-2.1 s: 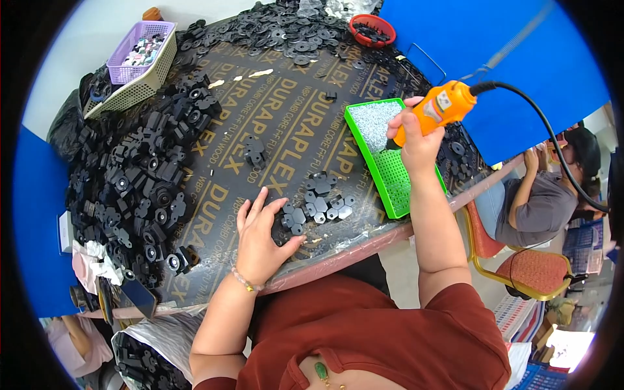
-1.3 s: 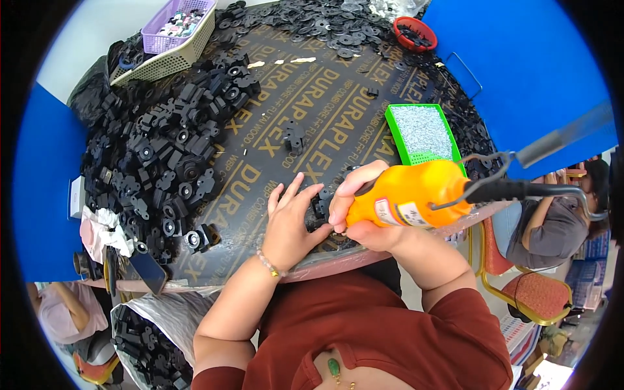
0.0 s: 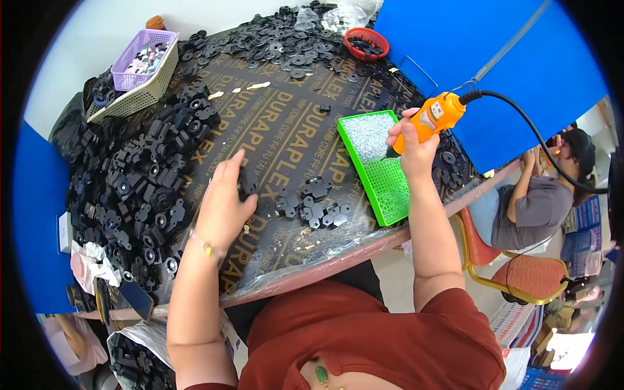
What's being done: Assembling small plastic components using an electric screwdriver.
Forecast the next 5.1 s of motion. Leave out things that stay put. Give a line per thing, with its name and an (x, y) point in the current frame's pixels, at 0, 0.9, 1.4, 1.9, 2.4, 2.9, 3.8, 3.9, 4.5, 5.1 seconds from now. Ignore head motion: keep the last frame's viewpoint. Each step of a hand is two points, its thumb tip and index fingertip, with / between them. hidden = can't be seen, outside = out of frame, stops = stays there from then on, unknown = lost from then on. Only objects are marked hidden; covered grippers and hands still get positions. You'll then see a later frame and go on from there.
orange electric screwdriver: (429, 119) (387, 178) (253, 180) (257, 160) (419, 122) (439, 122) (293, 225) (292, 224) (294, 209) (384, 221)
black plastic housing: (247, 191) (273, 227) (278, 228) (277, 227) (277, 227) (277, 227) (278, 227) (279, 225) (276, 224) hidden
bunch of black plastic housings: (298, 207) (298, 207) (298, 207) (298, 207) (298, 207) (298, 207) hidden hidden hidden (306, 219)
left hand: (251, 197)/(241, 151) (288, 244)/(266, 211) (290, 244)/(268, 212) (293, 243)/(269, 213) (290, 243)/(268, 212) (287, 244)/(265, 212) (289, 243)/(271, 211) (290, 243)/(271, 211) (292, 241)/(272, 213) (321, 229)/(306, 180)
right hand: (402, 121)/(405, 113) (389, 210)/(354, 154) (256, 218)/(251, 173) (240, 199)/(246, 174) (383, 129)/(394, 117) (409, 122)/(416, 115) (299, 265)/(284, 206) (292, 265)/(281, 207) (272, 242)/(278, 198) (374, 205)/(415, 170)

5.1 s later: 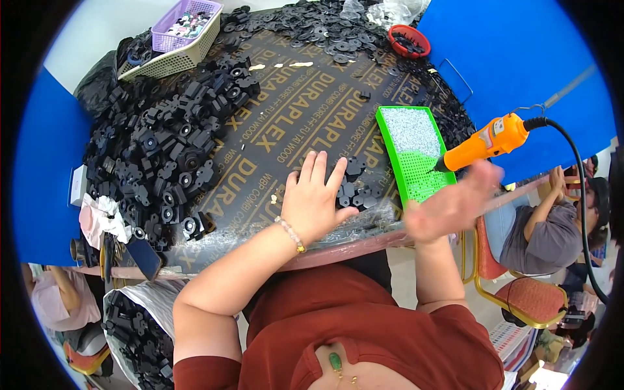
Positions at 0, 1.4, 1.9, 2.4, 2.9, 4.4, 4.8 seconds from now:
bunch of black plastic housings: (343, 193) (118, 345) hidden hidden hidden hidden hidden
bunch of black plastic housings: (363, 185) (324, 196) (232, 289) (98, 358) hidden hidden hidden
left hand: (348, 210)/(343, 159) (123, 352)/(120, 353) (188, 325)/(209, 259) (99, 357)/(87, 348) (106, 347)/(104, 336) (282, 154)/(274, 132) (279, 144)/(284, 141)
right hand: (410, 190)/(455, 161) (318, 209)/(314, 194) (242, 324)/(217, 312) (266, 254)/(244, 206) (356, 148)/(358, 111) (442, 88)/(451, 78) (418, 66)/(437, 59)

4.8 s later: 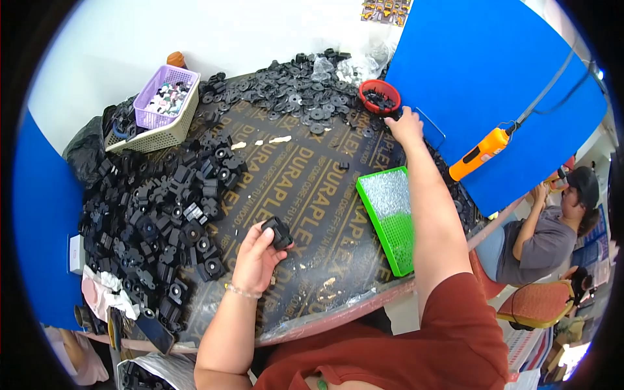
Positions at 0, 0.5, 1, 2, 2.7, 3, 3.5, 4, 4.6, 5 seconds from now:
handful of small black inserts: hidden hidden (368, 93) (372, 93) (368, 97) (312, 212) (303, 278) stops
black plastic housing: (277, 233) (273, 235) (275, 236) (271, 235) (271, 234) (264, 230) (260, 226) (256, 226) (269, 227) (267, 231)
small black plastic insert: hidden hidden hidden hidden hidden hidden hidden (314, 227) (293, 208) (347, 182)
left hand: (268, 231)/(272, 226) (264, 239)/(267, 230) (265, 240)/(270, 232) (263, 242)/(268, 231) (262, 237)/(266, 226) (261, 230)/(260, 218) (248, 223)/(258, 215) (244, 226)/(255, 211) (257, 226)/(263, 211) (248, 221)/(264, 215)
right hand: (387, 121)/(404, 109) (393, 100)/(395, 109) (359, 106)/(369, 90) (374, 104)/(376, 98) (370, 104)/(366, 96) (334, 224)/(318, 212) (329, 255)/(308, 223) (321, 230)/(313, 221) (303, 215)/(297, 200) (351, 184)/(354, 166)

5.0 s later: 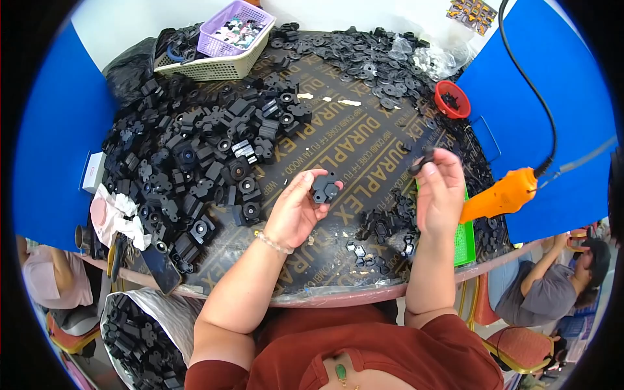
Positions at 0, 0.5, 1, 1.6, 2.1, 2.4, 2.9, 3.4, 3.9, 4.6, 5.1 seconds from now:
black plastic housing: (325, 188) (330, 215) (334, 219) (335, 216) (334, 220) (351, 181) (378, 168) stops
black plastic housing: hidden hidden hidden hidden hidden hidden (248, 157) (324, 188) (336, 195) (351, 197) (408, 159)
small black plastic insert: (421, 163) (338, 210) (342, 213) hidden hidden hidden hidden hidden hidden hidden hidden
small black plastic insert: hidden hidden hidden hidden hidden hidden hidden (368, 186) (358, 202) (352, 195) hidden
left hand: (305, 172)/(322, 170) (321, 180)/(337, 205) (324, 182)/(339, 208) (314, 180)/(341, 207) (312, 181)/(339, 189) (293, 171)/(276, 142) (255, 154)/(251, 137) (302, 171)/(322, 169) (323, 193)/(328, 172) (331, 201)/(331, 181) (261, 167)/(250, 139)
right hand: (425, 166)/(431, 150) (350, 218)/(337, 205) (353, 217)/(338, 202) (346, 205)/(343, 194) (344, 206)/(338, 191) (355, 193)/(360, 169) (361, 206)/(376, 188) (363, 199)/(368, 184) (368, 192)/(375, 180) (357, 189)/(358, 181) (406, 166)/(412, 149)

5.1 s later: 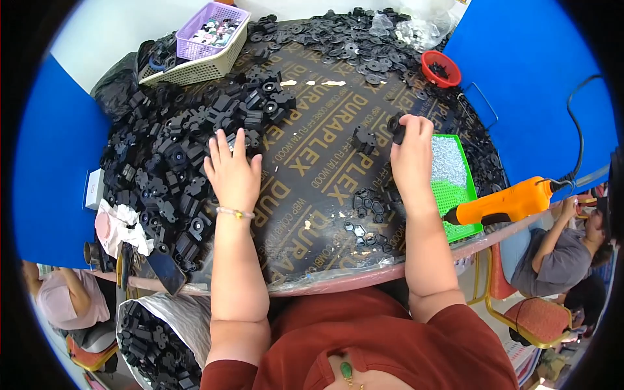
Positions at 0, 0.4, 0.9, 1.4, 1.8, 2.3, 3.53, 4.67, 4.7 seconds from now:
black plastic housing: (398, 130) (381, 137) (382, 132) stops
black plastic housing: (232, 144) (245, 156) (309, 166) (322, 165) (326, 170) (328, 173) (350, 155) (365, 118) (365, 118)
black plastic housing: hidden hidden (256, 141) (256, 141) (256, 141) (256, 141) hidden (313, 176) (315, 177)
small black plastic insert: hidden hidden (362, 188) (352, 145) (348, 164) (341, 173) hidden hidden hidden
left hand: (254, 158)/(239, 131) (251, 163)/(240, 140) (298, 171)/(306, 147) (316, 176)/(317, 149) (305, 168)/(327, 161) (302, 161)/(332, 174) (287, 154)/(273, 125) (303, 168)/(316, 151) (305, 169)/(317, 151)
right hand: (399, 140)/(403, 121) (384, 153)/(381, 138) (363, 192)/(359, 182) (364, 162)/(358, 149) (357, 170)/(355, 156) (352, 181)/(345, 167) (353, 170)/(352, 143) (357, 170)/(348, 158) (356, 169)/(348, 158)

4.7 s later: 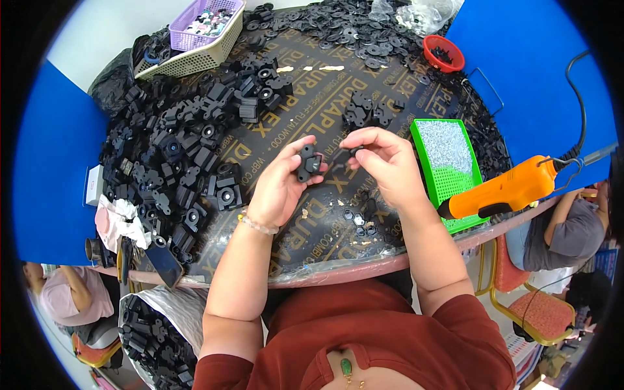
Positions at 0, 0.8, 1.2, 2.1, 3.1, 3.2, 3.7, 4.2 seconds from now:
black plastic housing: (309, 164) (329, 169) (330, 164) (347, 120) stops
black plastic housing: (228, 196) (228, 196) (228, 196) (234, 191) (312, 160) (311, 158) (321, 170) (337, 174)
small black plastic insert: hidden hidden hidden hidden (360, 141) (346, 149) (335, 164) hidden
left hand: (300, 156)/(313, 138) (321, 164)/(328, 142) (324, 170)/(315, 129) (250, 201)/(240, 181) (296, 151)/(312, 133) (293, 149)/(310, 134) (306, 151)/(325, 140) (319, 152)/(325, 136)
right hand: (354, 156)/(344, 144) (344, 162)/(340, 145) (344, 164)/(339, 141) (362, 186)/(369, 175) (357, 149)/(360, 126) (358, 152)/(356, 132) (348, 170)/(341, 162) (354, 179)/(339, 148)

